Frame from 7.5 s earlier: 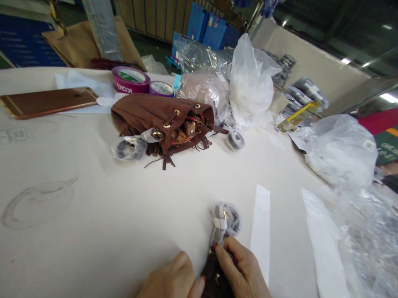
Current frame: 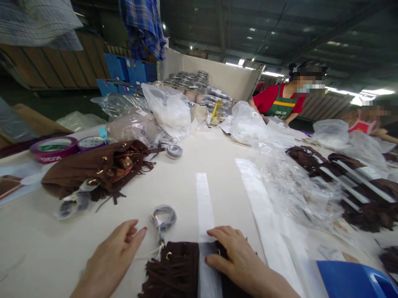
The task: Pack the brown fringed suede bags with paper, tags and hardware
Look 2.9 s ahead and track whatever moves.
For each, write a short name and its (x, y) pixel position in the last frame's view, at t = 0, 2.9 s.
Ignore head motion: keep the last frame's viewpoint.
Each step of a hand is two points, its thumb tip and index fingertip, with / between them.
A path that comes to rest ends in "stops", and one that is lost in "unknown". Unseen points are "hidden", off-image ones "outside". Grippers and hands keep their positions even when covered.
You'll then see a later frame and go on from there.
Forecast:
brown fringed suede bag: (190, 273) (211, 267)
plastic-wrapped coiled strap: (164, 218) (188, 245)
left hand: (141, 229)/(135, 225) (177, 258)/(189, 243)
right hand: (210, 258)/(206, 237) (195, 262)/(195, 261)

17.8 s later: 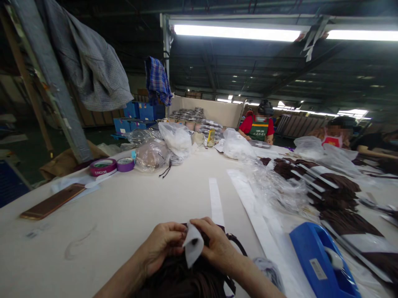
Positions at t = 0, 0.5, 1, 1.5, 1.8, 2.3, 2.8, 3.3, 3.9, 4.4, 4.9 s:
brown fringed suede bag: (183, 273) (188, 271) (187, 272) (186, 270) (185, 269) (185, 272) (183, 273) (182, 270) (194, 276) (200, 276) (200, 268)
left hand: (189, 235)/(189, 231) (194, 235)/(192, 243) (192, 249)/(194, 245) (197, 252)/(193, 254) (197, 256)/(196, 258) (198, 263)/(194, 266) (202, 262)/(192, 270) (171, 239)/(163, 247) (151, 258)/(134, 266) unknown
right hand: (197, 244)/(188, 225) (202, 254)/(189, 242) (197, 245)/(188, 239) (193, 246)/(186, 239) (192, 244)/(187, 242) (192, 245)/(188, 245) (194, 246)/(187, 245) (207, 240)/(208, 239) (228, 267)/(231, 266) outside (236, 254)/(245, 258)

